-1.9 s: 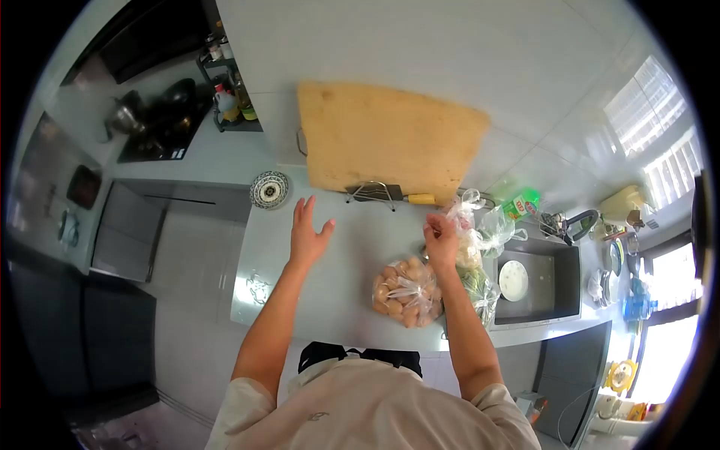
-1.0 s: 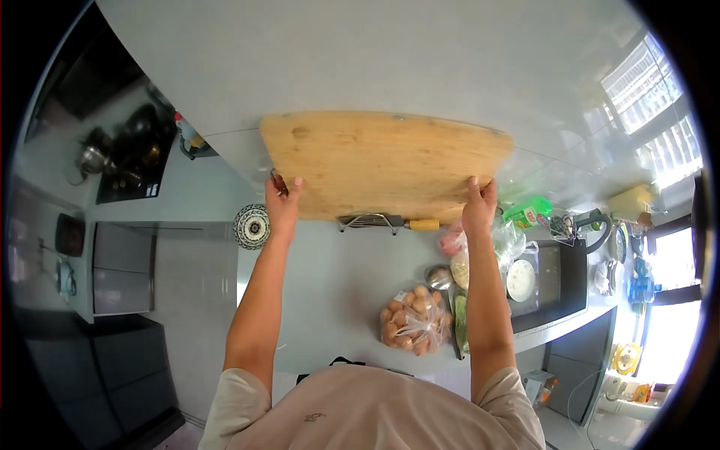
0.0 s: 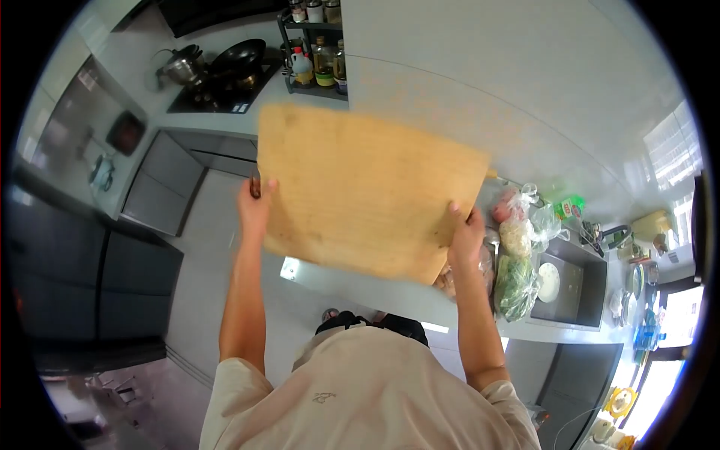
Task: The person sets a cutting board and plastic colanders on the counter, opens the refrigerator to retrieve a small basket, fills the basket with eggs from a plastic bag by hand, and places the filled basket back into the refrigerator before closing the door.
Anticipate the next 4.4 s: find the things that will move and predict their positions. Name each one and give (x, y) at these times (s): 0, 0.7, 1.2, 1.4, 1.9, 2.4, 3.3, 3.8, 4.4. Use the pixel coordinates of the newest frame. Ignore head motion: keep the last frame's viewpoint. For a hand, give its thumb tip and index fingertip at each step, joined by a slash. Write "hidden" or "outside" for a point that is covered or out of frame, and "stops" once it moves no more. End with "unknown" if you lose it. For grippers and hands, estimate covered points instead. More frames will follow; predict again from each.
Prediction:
wooden cutting board: (366, 193) (355, 254) (363, 244) (364, 241) (363, 239) (365, 239) (357, 241) stops
clear plastic bag of eggs: (472, 273) (472, 273) (472, 273) (472, 273) (472, 273) (472, 273) (462, 266) (468, 267) (442, 247)
left hand: (274, 180)/(264, 184) (295, 233)/(283, 235) (306, 220)/(293, 225) (308, 219)/(294, 223) (314, 227)/(299, 211) (318, 243)/(306, 223) (447, 281)/(454, 264) (466, 270)/(475, 260) (432, 252)/(435, 241)
right hand: (453, 203)/(456, 201) (415, 258)/(420, 256) (420, 251)/(436, 248) (408, 248)/(432, 243) (392, 250)/(400, 236) (392, 252)/(402, 236) (475, 279)/(485, 260) (487, 266)/(490, 263) (454, 238)/(455, 233)

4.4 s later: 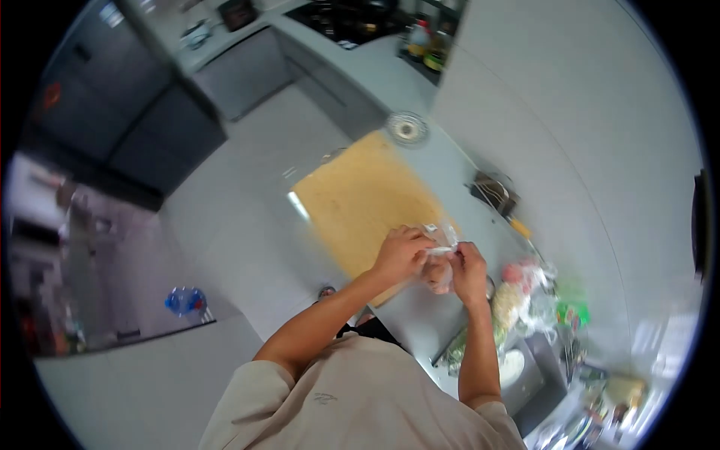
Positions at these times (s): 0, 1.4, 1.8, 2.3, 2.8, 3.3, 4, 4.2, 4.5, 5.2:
clear plastic bag of eggs: (438, 261) (399, 233) stops
left hand: (423, 253)/(432, 245) (363, 247)/(367, 226) (351, 256)/(360, 229) (336, 277)/(349, 245) (335, 282)/(350, 246) (335, 284)/(351, 247) (328, 279)/(349, 248) stops
right hand: (451, 255)/(455, 251) (414, 236)/(423, 219) (408, 279)/(422, 267) (370, 295)/(390, 284) (378, 301)/(391, 284) stops

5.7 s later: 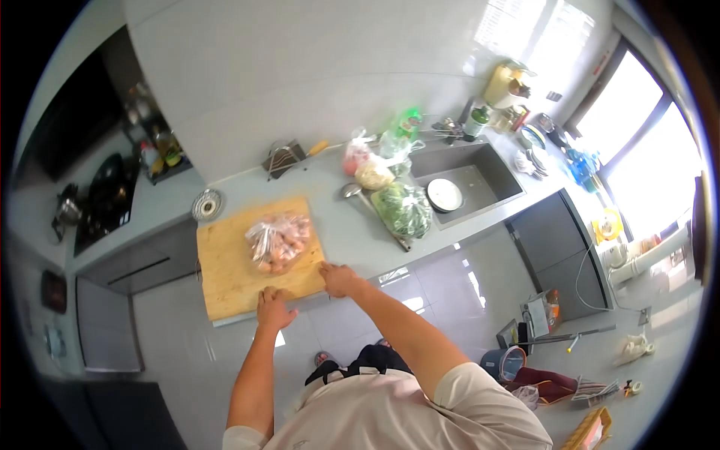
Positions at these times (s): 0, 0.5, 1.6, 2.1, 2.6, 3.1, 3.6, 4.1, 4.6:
clear plastic bag of leafy greens: (403, 209) (403, 209) (413, 212) (417, 209) (437, 192) (519, 198) (561, 204) (573, 186) (571, 178)
left hand: (295, 313)/(280, 290) (375, 270)/(373, 260) (414, 192)/(415, 185) (414, 190)/(415, 183) (440, 183)/(439, 181) (525, 192)/(524, 188) (567, 193)/(566, 191) (577, 180)/(578, 178) (575, 171)/(575, 170)
right hand: (330, 285)/(322, 267) (428, 257)/(425, 250) (426, 186)/(425, 183) (425, 176)/(424, 172) (451, 179)/(447, 174) (530, 187)/(529, 186) (571, 195)/(571, 192) (582, 181)/(581, 180) (580, 173)/(580, 172)

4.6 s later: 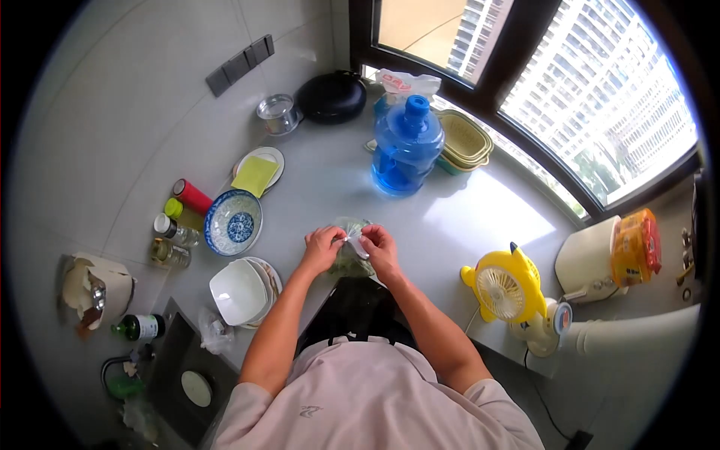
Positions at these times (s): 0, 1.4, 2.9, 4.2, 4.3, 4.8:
left hand: (343, 243)/(343, 238) (346, 226)/(345, 220) (340, 223)/(338, 216) (341, 227)/(341, 222) (339, 226)/(340, 222) (328, 225)/(328, 218)
right hand: (361, 237)/(362, 231) (357, 228)/(358, 220) (355, 224)/(356, 218) (363, 204)/(362, 209) (381, 193)/(375, 194) (375, 221)/(375, 217)

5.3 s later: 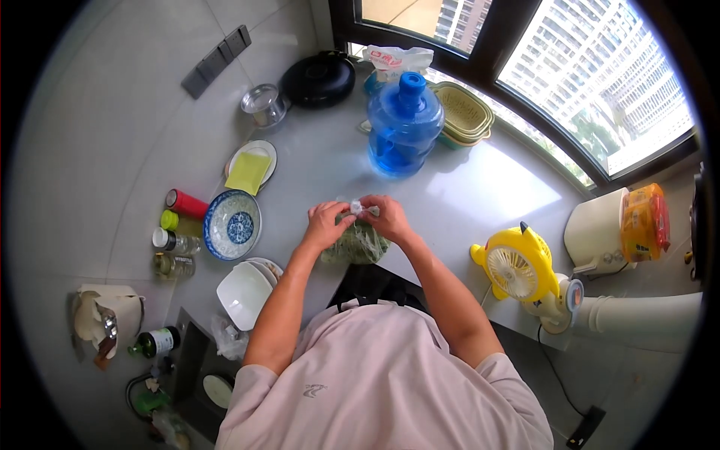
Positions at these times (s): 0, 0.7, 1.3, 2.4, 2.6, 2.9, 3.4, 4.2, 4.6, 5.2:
clear plastic bag of leafy greens: (354, 238) (357, 214) (355, 204) (355, 204) (355, 204) (355, 204) (355, 204) (342, 214) (247, 268) (220, 442)
yellow-green nested plastic colanders: (461, 110) (461, 110) (461, 110) (470, 102) (484, 104) (512, 110) (388, 137) (273, 239) (215, 322) outside
left hand: (353, 217)/(347, 208) (341, 182)/(336, 178) (456, 152)/(458, 139) (458, 106)/(467, 119) (467, 125)/(469, 126) (483, 130)/(481, 124) (347, 180)/(339, 158) (266, 277)/(259, 265) (233, 362)/(221, 350) outside
right hand: (360, 213)/(362, 206) (374, 183)/(375, 183) (479, 140)/(478, 139) (473, 127)/(469, 116) (483, 136)/(483, 133) (550, 103)/(554, 99) (450, 125)/(454, 111) (338, 192)/(333, 183) (215, 253)/(215, 244) (191, 443)/(187, 438)

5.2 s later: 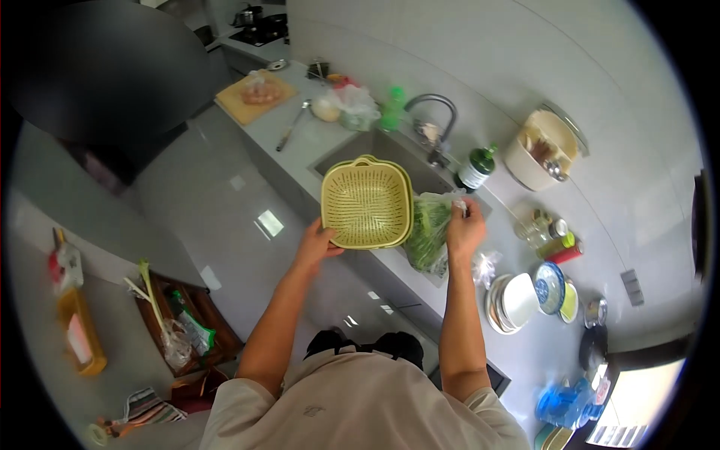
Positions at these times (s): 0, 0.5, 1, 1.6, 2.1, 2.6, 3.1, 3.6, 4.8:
clear plastic bag of leafy greens: (432, 233) (307, 158) (263, 103) (268, 95) (275, 89) (279, 88) (279, 88) (279, 88) hidden
yellow-green nested plastic colanders: (367, 204) (258, 158) (229, 112) (243, 78) (259, 66) (264, 63) (283, 64) stops
left hand: (333, 231)/(333, 217) (234, 180)/(236, 175) (208, 127)/(212, 125) (222, 84)/(227, 85) (240, 66)/(246, 67) (248, 64)/(254, 65) (269, 64)/(272, 67) (264, 64)/(268, 58) (137, 98)/(137, 99)
right hand: (457, 203)/(461, 200) (309, 124)/(314, 121) (267, 83)/(273, 82) (274, 78)/(281, 79) (281, 74)/(287, 74) (263, 64)/(271, 66) (281, 72)/(289, 71) (278, 68)/(284, 66) (146, 87)/(148, 86)

